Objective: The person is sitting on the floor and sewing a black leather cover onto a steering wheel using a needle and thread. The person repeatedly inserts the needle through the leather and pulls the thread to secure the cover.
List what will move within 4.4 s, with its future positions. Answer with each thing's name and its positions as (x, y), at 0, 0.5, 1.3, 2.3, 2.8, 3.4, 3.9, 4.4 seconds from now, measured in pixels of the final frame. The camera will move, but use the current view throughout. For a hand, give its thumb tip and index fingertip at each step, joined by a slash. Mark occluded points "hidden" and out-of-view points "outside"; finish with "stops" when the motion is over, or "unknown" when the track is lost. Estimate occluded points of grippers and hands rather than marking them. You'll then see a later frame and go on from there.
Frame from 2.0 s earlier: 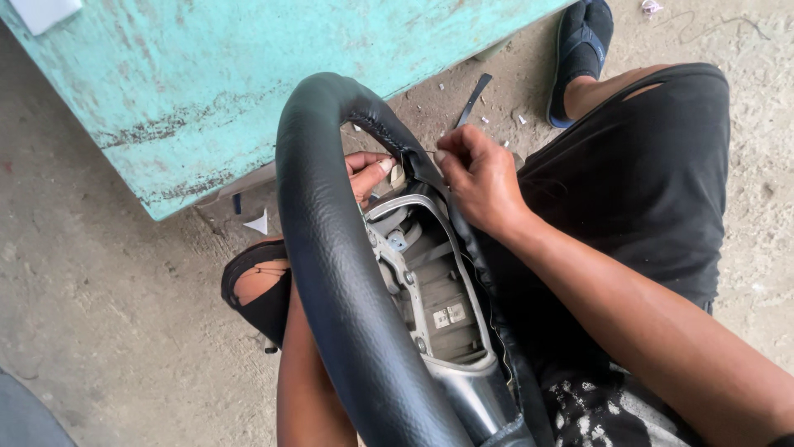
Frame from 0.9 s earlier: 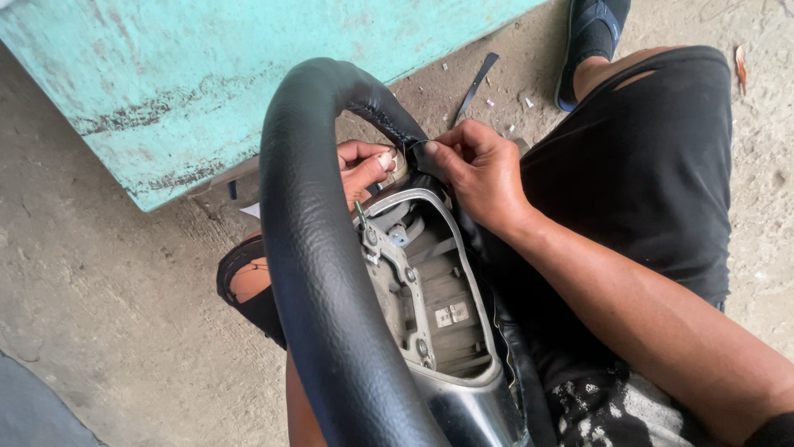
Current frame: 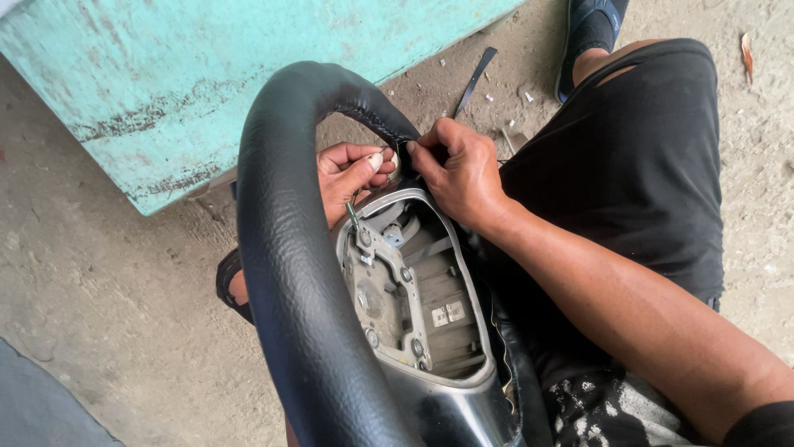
steering wheel with black leather cover: (375, 263) (377, 262) (378, 266) (386, 271) stops
curved needle with black thread: (402, 139) (399, 146) hidden hidden (459, 149) (483, 89) (437, 159) (463, 165)
left hand: (373, 160)/(383, 155) (366, 158)/(373, 155) (369, 156)/(374, 152) (374, 164)/(375, 173) (363, 178)/(359, 179) (366, 183)/(357, 184) (363, 180)/(363, 184) (345, 207)/(334, 190)
right hand: (407, 142)/(421, 146) (402, 145)/(417, 147) (392, 159)/(400, 150) (421, 169)/(418, 158) (470, 188)/(468, 187) (484, 107)/(488, 118) (432, 156)/(439, 161) (459, 169)/(462, 145)

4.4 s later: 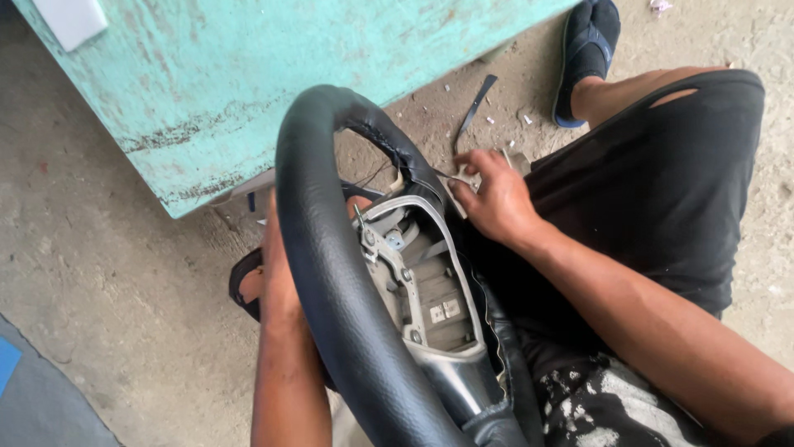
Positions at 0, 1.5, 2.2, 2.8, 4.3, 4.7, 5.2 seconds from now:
curved needle with black thread: (454, 175) (470, 130) (464, 135) (460, 137) (480, 125) (613, 95) (419, 178)
curved needle with black thread: hidden hidden (385, 161) (209, 291) hidden (393, 165) (394, 170)
left hand: (351, 209)/(342, 195) (237, 281)/(233, 266) (373, 166)/(382, 175) (213, 263)/(219, 262) (302, 161)/(311, 154) (387, 161)/(385, 160) (389, 170)/(393, 175)
right hand: (451, 179)/(454, 158) (475, 134)/(472, 125) (471, 141)/(467, 131) (464, 142)/(461, 134) (499, 153)/(495, 157) (607, 117)/(601, 140) (429, 180)/(424, 177)

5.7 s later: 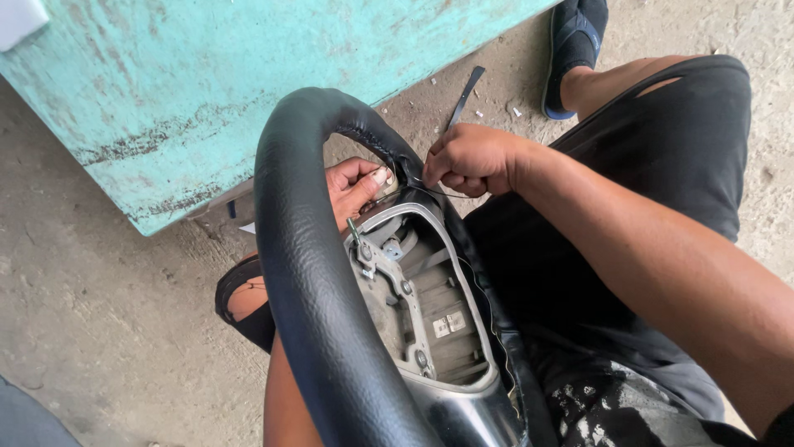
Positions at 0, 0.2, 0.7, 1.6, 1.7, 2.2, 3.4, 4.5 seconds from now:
curved needle with black thread: (422, 181) (419, 184) (415, 183) (433, 147) hidden hidden (450, 138) (410, 188)
right hand: (419, 181)/(423, 181) (415, 186)/(426, 180) (406, 187)/(422, 174) (434, 151)/(434, 142) (414, 165)/(426, 155) (406, 176)/(416, 163) (454, 153)/(454, 155) (434, 195)/(422, 185)

